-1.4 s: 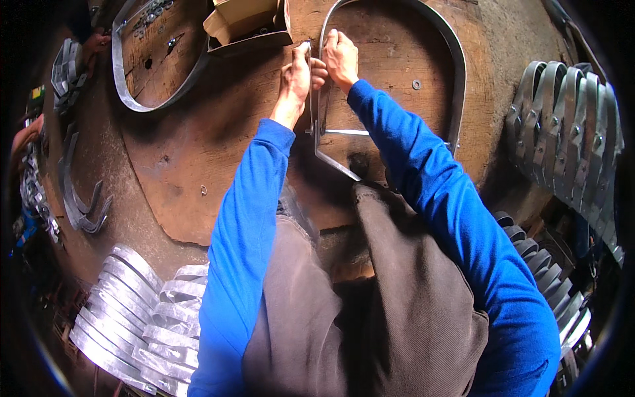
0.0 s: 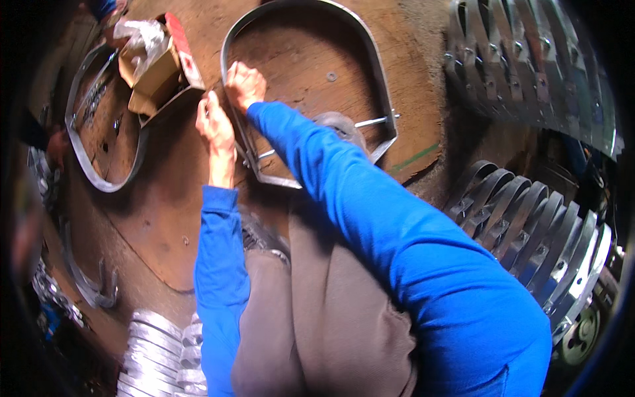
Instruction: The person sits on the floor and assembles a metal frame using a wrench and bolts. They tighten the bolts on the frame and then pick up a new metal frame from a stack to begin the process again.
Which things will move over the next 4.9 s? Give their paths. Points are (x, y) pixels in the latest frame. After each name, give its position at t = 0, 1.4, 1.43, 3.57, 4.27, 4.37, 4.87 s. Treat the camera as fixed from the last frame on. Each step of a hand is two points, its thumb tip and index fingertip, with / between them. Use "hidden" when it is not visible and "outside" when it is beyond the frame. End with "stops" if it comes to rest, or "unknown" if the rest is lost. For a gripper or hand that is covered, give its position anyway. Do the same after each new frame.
D-shaped metal frame with cross bolt: (310, 94) (310, 94) (310, 94) outside outside outside outside
double open-end wrench: (228, 134) (307, 53) stops
combination wrench with ring end: (244, 124) (353, 111) stops
left hand: (209, 95)/(220, 103) (291, 110)/(257, 81) (274, 129)/(245, 105) (381, 125)/(311, 123) outside outside outside
right hand: (233, 66)/(236, 74) (411, 175)/(411, 174) (413, 175)/(411, 174) (544, 43)/(557, 49) outside outside outside

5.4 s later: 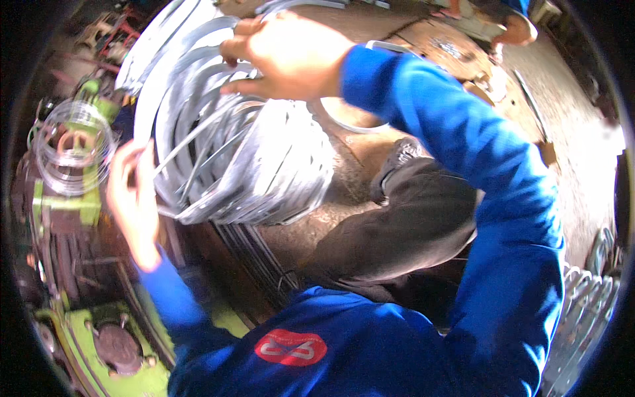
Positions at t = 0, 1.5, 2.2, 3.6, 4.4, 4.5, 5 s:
D-shaped metal frame with cross bolt: (365, 89) (495, 162) (496, 190) (485, 200) stops
left hand: (154, 161)/(148, 147) (493, 119)/(503, 104) (537, 178)/(537, 188) (538, 144)/(535, 136) (453, 168)/(460, 171) (453, 169)/(460, 173) (450, 172)/(463, 174)
right hand: (232, 83)/(243, 49) (562, 245)/(563, 245) (554, 270)/(550, 276) (507, 264)/(507, 262) (468, 239)/(475, 239) stops

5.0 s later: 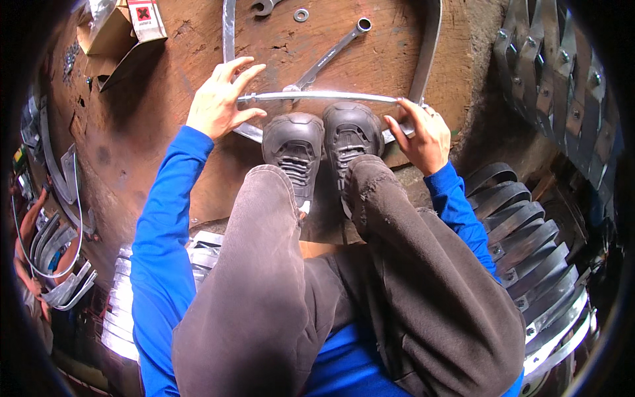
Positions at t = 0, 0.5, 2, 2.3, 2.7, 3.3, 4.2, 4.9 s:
left hand: (248, 92)/(257, 66) (250, 88)/(258, 56) (241, 102)/(249, 74) (236, 101)/(237, 75) (241, 102)/(239, 77) (236, 105)/(234, 90) (219, 100)/(224, 100) (216, 103)/(218, 94)
right hand: (387, 119)/(400, 98) (392, 108)/(405, 93) (395, 123)/(403, 93) (397, 116)/(406, 94) (398, 118)/(408, 94) (399, 119)/(409, 97) (422, 110)/(420, 101) (422, 106)/(417, 104)

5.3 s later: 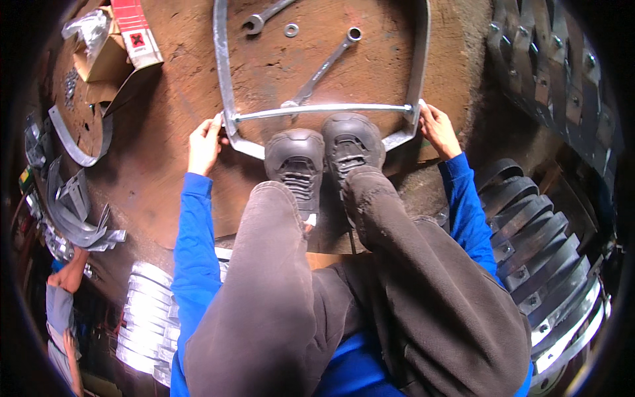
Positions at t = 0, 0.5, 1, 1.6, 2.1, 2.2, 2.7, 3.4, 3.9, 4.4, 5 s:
double open-end wrench: (276, 9) (276, 9) (276, 9) (276, 9) (276, 9) (276, 9) (276, 9) outside (407, 128) (448, 135) (461, 120)
combination wrench with ring end: (323, 69) (323, 69) (323, 69) (323, 69) (323, 69) (323, 69) (317, 74) (426, 75) (494, 173) (454, 172) (438, 169)
left hand: (217, 118)/(224, 124) (220, 118)/(226, 123) (218, 115)/(220, 117) (225, 115)/(231, 122) (226, 116)/(231, 120) (225, 115)/(231, 120) (230, 70)/(224, 69) (284, 9)/(270, 3) (344, 101)/(344, 100) (391, 100)/(372, 102) (418, 85)/(400, 83)
right hand: (418, 103)/(415, 117) (428, 100)/(426, 109) (358, 72)/(366, 69) (246, 125)/(246, 105) (243, 122)/(246, 104) (242, 116)/(248, 101) (335, 76)/(327, 63) (436, 99)/(428, 81) (488, 168)/(478, 166) (426, 177)/(432, 173) (411, 180)/(417, 173)

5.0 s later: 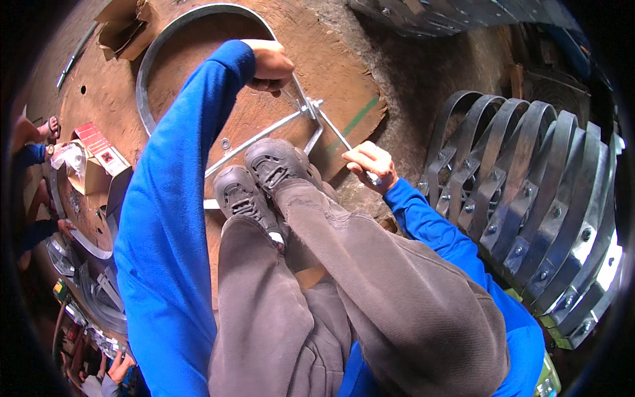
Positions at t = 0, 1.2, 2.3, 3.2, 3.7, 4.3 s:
double open-end wrench: (285, 91) (284, 84) (302, 112) (290, 119) (299, 134) (301, 136)
left hand: (285, 88)/(272, 97) (299, 94)/(297, 92) (311, 116)/(304, 109) (296, 118)/(296, 108) (300, 124)/(301, 113) (300, 126)/(301, 113)

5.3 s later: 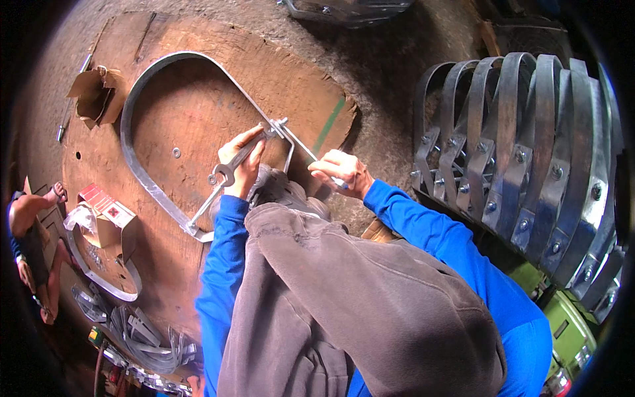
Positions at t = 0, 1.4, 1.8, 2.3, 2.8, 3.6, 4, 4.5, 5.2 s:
double open-end wrench: (243, 155) (305, 174) (303, 172) (295, 172) (294, 172) (297, 170) stops
combination wrench with ring end: (313, 156) (264, 83) (304, 90) (316, 150) (271, 76) (316, 142) (265, 81) (320, 154) (296, 110)
left hand: (263, 142)/(260, 130) (290, 161)/(290, 141) (290, 158)/(289, 141) (289, 150)/(283, 143) stops
right hand: (314, 175)/(315, 169) (245, 76)/(259, 80) (292, 88)/(290, 82) (308, 152)/(303, 143) (252, 64)/(267, 70) (302, 142)/(300, 136) (247, 70)/(259, 74) (314, 158)/(308, 148) (276, 112)/(283, 111)

